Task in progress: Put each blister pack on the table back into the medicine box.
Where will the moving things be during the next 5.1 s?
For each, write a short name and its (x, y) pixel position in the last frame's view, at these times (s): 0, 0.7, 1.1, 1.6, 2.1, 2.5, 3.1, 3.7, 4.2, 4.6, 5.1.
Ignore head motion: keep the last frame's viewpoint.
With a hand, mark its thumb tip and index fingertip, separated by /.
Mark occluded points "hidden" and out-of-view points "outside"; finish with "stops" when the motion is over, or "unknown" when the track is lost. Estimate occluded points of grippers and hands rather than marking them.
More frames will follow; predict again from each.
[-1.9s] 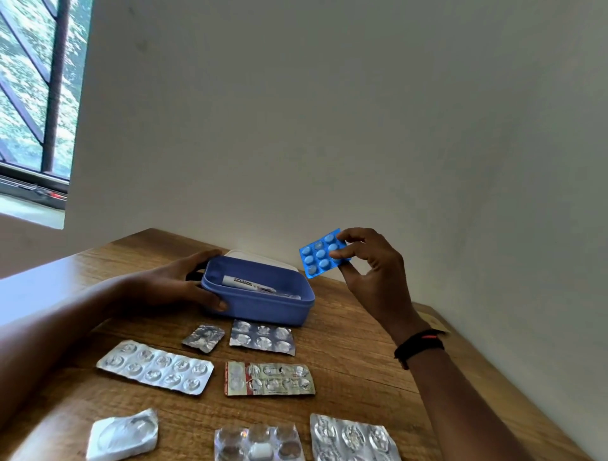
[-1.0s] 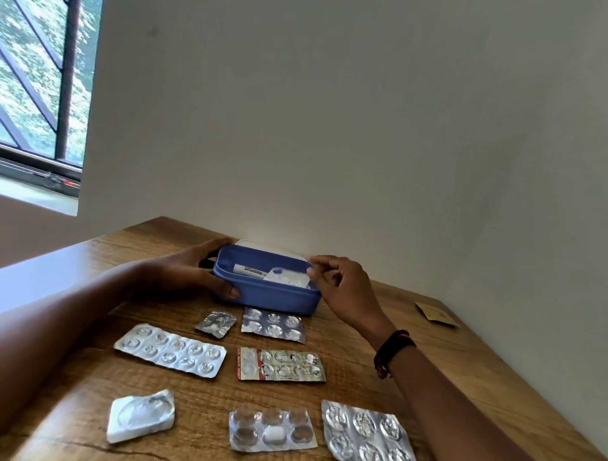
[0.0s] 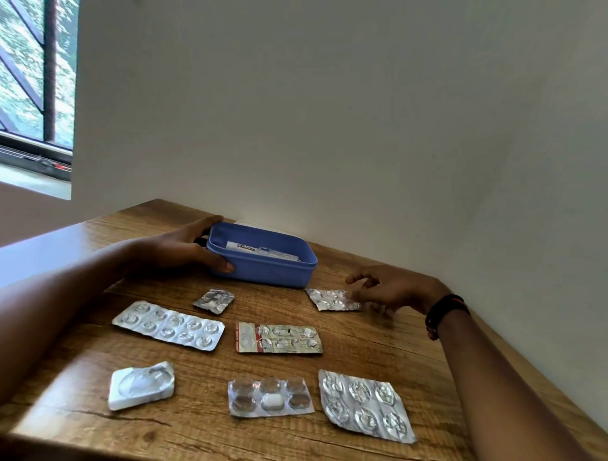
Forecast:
silver six-pill blister pack: (333, 300) (334, 242) (320, 226) (305, 226) (274, 254) stops
small foil blister piece: (214, 301) (214, 301) (214, 301) (214, 301) (214, 301) (227, 299) (320, 299) (326, 232) (312, 214) (296, 248) hidden
right hand: (344, 294)/(345, 282) (354, 258)/(352, 243) (347, 233)/(349, 230) (323, 232)/(329, 214) (287, 246)/(287, 240) (245, 303)/(234, 296) (313, 309)/(326, 287) (325, 236)/(333, 228) (318, 225)/(320, 218) (302, 246)/(309, 245) (299, 288)/(299, 284)

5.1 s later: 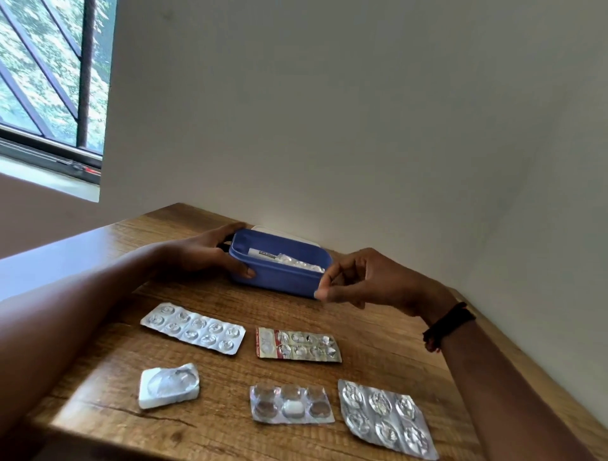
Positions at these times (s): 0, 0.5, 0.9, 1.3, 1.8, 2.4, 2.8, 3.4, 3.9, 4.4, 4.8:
blister pack with red stripe: (298, 346) (308, 321) (313, 267) (323, 234) (318, 227) (326, 223) (299, 263) (299, 263) hidden hidden hidden
silver ten-pill blister pack: (193, 328) (193, 328) (193, 328) (193, 328) (193, 328) (193, 328) (193, 328) (204, 320) (276, 265) (297, 249) (300, 261)
right hand: (318, 295)/(318, 291) (322, 330)/(325, 317) (340, 281)/(339, 270) (349, 240)/(353, 236) (344, 236)/(345, 232) (343, 237)/(347, 228) (328, 248)/(328, 247) (216, 340)/(222, 311) (298, 260)/(298, 257) (313, 253)/(311, 241) (322, 254)/(331, 237)

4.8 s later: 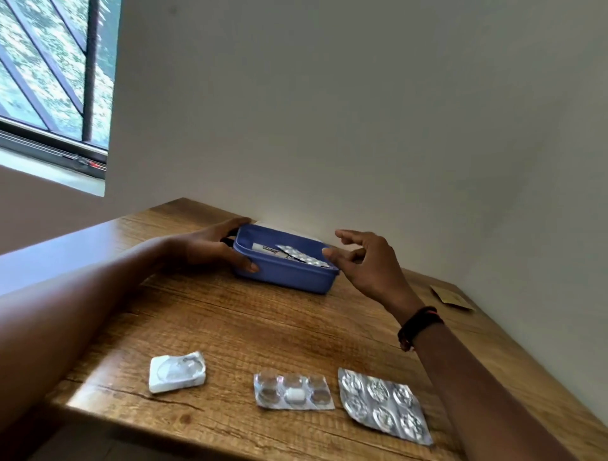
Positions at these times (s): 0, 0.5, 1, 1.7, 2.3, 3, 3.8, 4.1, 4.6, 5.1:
large silver blister pack: (383, 405) (375, 387) (327, 272) (293, 250) stops
clear blister pack with one white pill: (294, 391) (294, 391) (294, 391) (294, 391) (295, 310) (301, 247) hidden hidden hidden hidden
white single-tablet blister pack: (178, 372) (178, 372) (178, 372) (178, 372) (178, 372) (178, 372) (178, 372) (178, 372) (193, 337) (277, 242)
right hand: (323, 249)/(333, 232) (391, 424)/(374, 370) (348, 276)/(349, 269) (293, 360)/(291, 331) (313, 312)/(306, 300) (307, 256)/(310, 255) (198, 368)/(185, 324) (204, 351)/(200, 338) (192, 348)/(186, 325) (285, 244)/(282, 234)

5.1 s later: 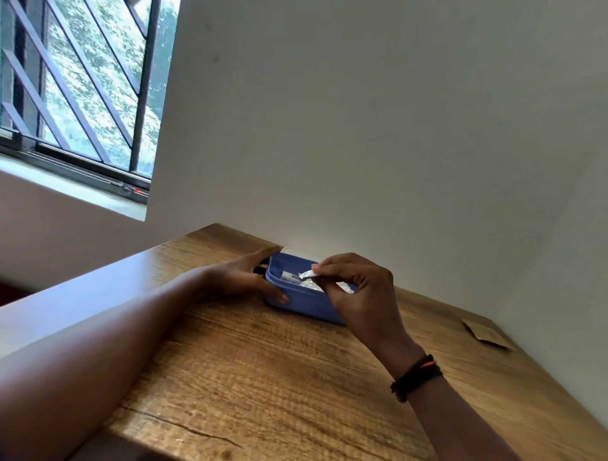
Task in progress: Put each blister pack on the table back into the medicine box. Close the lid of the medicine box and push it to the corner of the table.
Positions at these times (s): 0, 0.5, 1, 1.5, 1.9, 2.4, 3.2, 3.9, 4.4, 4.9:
blue plastic medicine box: (306, 291) (310, 294) (312, 294) (312, 294) (312, 294) (312, 296) (312, 300) (305, 293) (307, 264) (303, 257)
white plastic box lid: (304, 254) (304, 254) (314, 256) (328, 264) (329, 262) (352, 279) (313, 273) (305, 268) (316, 249) (306, 244)
left hand: (286, 301)/(285, 254) (275, 297)/(282, 258) (274, 294)/(282, 258) (276, 296)/(283, 255) (275, 298)/(285, 255) (276, 298)/(285, 254) (277, 300)/(293, 258) (276, 251)/(276, 243) (277, 252)/(275, 253) (274, 264)/(272, 258)
right hand: (316, 276)/(313, 267) (353, 254)/(346, 244) (339, 283)/(341, 281) (347, 295)/(348, 283) (353, 287)/(354, 279) (359, 310)/(361, 285) (338, 307)/(322, 273) (328, 289)/(319, 271) (316, 265)/(314, 256) (307, 265)/(319, 234)

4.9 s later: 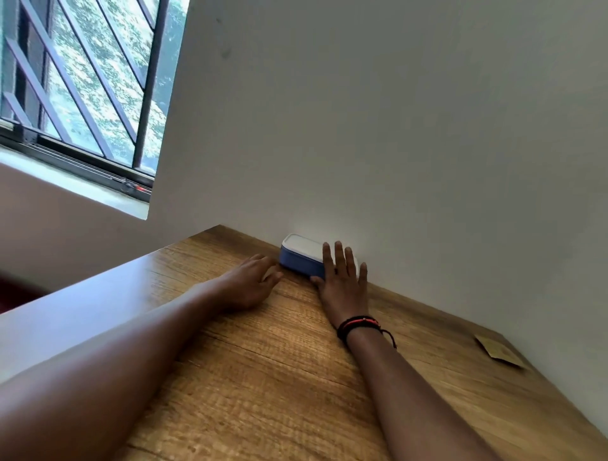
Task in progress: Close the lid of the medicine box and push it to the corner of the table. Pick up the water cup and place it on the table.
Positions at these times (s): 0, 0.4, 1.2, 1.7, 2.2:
left hand: (282, 273)/(279, 265) (218, 346)/(231, 333) outside outside outside
right hand: (315, 274)/(329, 241) (251, 356)/(273, 330) outside outside outside

